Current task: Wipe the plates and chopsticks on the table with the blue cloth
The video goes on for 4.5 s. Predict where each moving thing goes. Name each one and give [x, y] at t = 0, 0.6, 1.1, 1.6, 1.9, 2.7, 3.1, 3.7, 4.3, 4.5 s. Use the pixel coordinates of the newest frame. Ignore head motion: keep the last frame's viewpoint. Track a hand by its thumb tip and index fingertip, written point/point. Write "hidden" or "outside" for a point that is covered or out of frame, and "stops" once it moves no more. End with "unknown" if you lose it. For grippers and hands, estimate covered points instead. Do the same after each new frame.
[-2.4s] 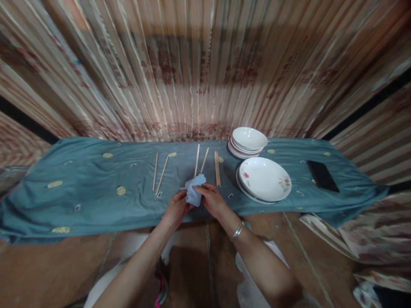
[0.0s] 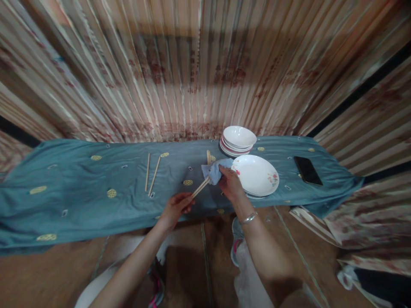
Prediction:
light blue cloth: [216, 170] [199, 177] [187, 185] [203, 172] [214, 166] [211, 166] [194, 177] [200, 174] [216, 166] [212, 168]
pair of wooden chopsticks: [206, 182] [203, 172] [194, 168] [202, 174] [204, 180] [202, 178] [199, 170] [201, 174] [205, 179] [203, 179]
left hand: [194, 197]/[193, 198] [192, 191]/[192, 197] [188, 188]/[186, 195] [192, 191]/[194, 200] [193, 193]/[194, 203] [191, 193]/[188, 201] [189, 190]/[190, 198] [190, 191]/[190, 200] stops
right hand: [217, 166]/[219, 169] [202, 173]/[201, 178] [187, 182]/[186, 185] [206, 168]/[205, 170] [217, 161]/[218, 163] [214, 161]/[214, 164] [196, 173]/[196, 177] [202, 169]/[202, 171] [219, 161]/[221, 161] [215, 163]/[214, 164]

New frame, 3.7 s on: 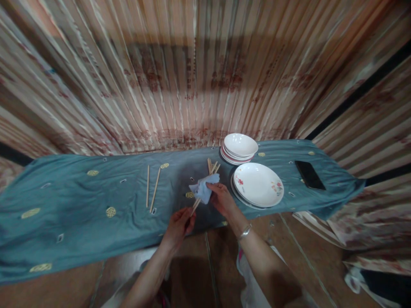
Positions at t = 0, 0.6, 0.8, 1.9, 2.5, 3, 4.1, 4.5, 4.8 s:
light blue cloth: [204, 188] [220, 178] [216, 181] [196, 197] [206, 187] [226, 176] [194, 199] [200, 205] [195, 218]
pair of wooden chopsticks: [205, 188] [209, 193] [207, 193] [201, 181] [206, 187] [213, 192] [199, 181] [191, 183] [177, 196]
left hand: [195, 208]/[195, 217] [197, 209]/[196, 218] [197, 209]/[196, 218] [196, 209]/[192, 212] [197, 210]/[196, 215] [201, 212]/[198, 219] [195, 207]/[195, 214] [182, 199]/[182, 196] [182, 201]/[184, 199]
right hand: [206, 184]/[206, 185] [223, 173]/[225, 173] [219, 176]/[218, 176] [197, 193]/[196, 196] [208, 183]/[208, 185] [228, 171]/[229, 171] [195, 196]/[194, 200] [197, 198]/[194, 202] [190, 211]/[187, 217]

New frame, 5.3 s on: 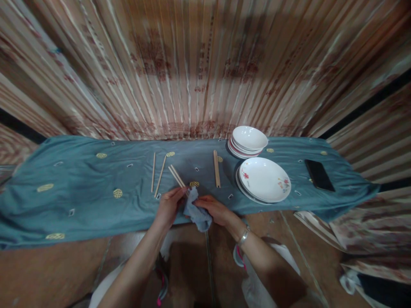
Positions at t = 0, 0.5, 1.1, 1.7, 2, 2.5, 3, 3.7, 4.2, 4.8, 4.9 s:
light blue cloth: [197, 210] [195, 216] [197, 210] [196, 218] [197, 212] [196, 219] [205, 209] [218, 213] [215, 192] stops
pair of wooden chopsticks: [182, 186] [180, 185] [186, 186] [181, 186] [189, 187] [183, 184] [198, 178] [207, 174] [210, 163] stops
left hand: [189, 189]/[189, 190] [187, 189]/[186, 191] [193, 192]/[191, 193] [188, 189]/[185, 192] [196, 194]/[192, 196] [189, 187]/[185, 188] [204, 191]/[203, 191] [210, 180]/[208, 183] [211, 174]/[210, 180] [210, 174]/[211, 175] [211, 174]/[212, 175]
right hand: [191, 202]/[191, 211] [191, 211]/[193, 215] [193, 201]/[192, 208] [191, 212]/[194, 217] [192, 204]/[194, 210] [191, 212]/[191, 218] [202, 200]/[200, 207] [213, 209]/[222, 216] [220, 192]/[217, 181] [217, 190]/[215, 175] [217, 190]/[214, 175]

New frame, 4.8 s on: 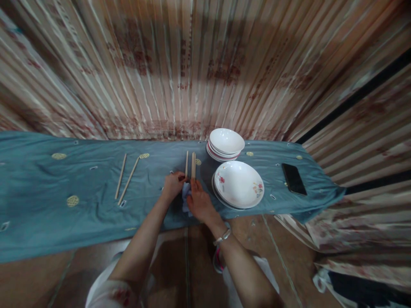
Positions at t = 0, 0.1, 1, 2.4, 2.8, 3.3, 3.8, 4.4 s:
light blue cloth: [186, 198] [186, 198] [191, 208] [159, 202] stops
left hand: [187, 179]/[188, 180] [187, 179]/[188, 180] [179, 185]/[181, 180] [129, 196]/[130, 199] [117, 192]/[119, 193] [112, 190]/[115, 192] [119, 192]/[117, 195] [125, 196]/[125, 198]
right hand: [191, 196]/[190, 180] [191, 196]/[190, 180] [193, 201]/[188, 191] [165, 187]/[161, 192] stops

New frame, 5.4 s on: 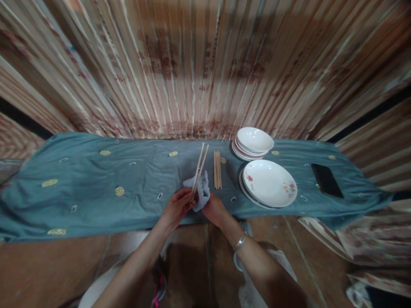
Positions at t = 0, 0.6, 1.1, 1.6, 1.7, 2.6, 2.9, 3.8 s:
light blue cloth: [201, 191] [205, 189] [227, 174] [206, 188] [204, 190] [233, 176] [228, 177] [217, 188]
pair of wooden chopsticks: [199, 170] [211, 177] [216, 187] [212, 175] [211, 175] [218, 193] [219, 190] [220, 182]
left hand: [195, 194]/[194, 193] [202, 200]/[199, 202] [206, 206]/[201, 206] [202, 197]/[199, 199] [201, 196]/[198, 201] [209, 209]/[206, 211] [209, 209]/[203, 210] [210, 203]/[209, 206]
right hand: [199, 188]/[194, 193] [206, 185]/[205, 185] [230, 170]/[228, 170] [205, 186]/[208, 190] [204, 188]/[206, 190] [236, 169]/[234, 168] [231, 172]/[227, 171] [218, 184]/[216, 184]

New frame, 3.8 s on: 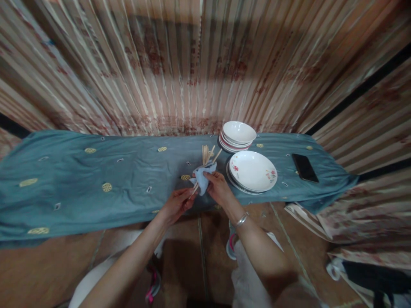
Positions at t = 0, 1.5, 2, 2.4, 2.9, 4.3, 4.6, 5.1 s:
light blue cloth: [203, 177] [197, 181] [216, 170] [210, 172] [194, 184] [214, 171] [202, 178] [191, 187]
pair of wooden chopsticks: [205, 171] [201, 168] [207, 181] [204, 183] [200, 171] [202, 184] [202, 177] [198, 173]
left hand: [196, 190]/[197, 195] [193, 192]/[192, 194] [197, 201]/[195, 202] [196, 201]/[196, 205] [191, 197]/[191, 201] [192, 200]/[191, 207] [191, 196]/[190, 205] [189, 193]/[189, 201]
right hand: [203, 172]/[202, 174] [196, 178]/[194, 179] [217, 164]/[215, 163] [212, 167]/[209, 167] [195, 180]/[191, 179] [217, 164]/[214, 163] [203, 173]/[199, 173] [192, 183]/[188, 184]

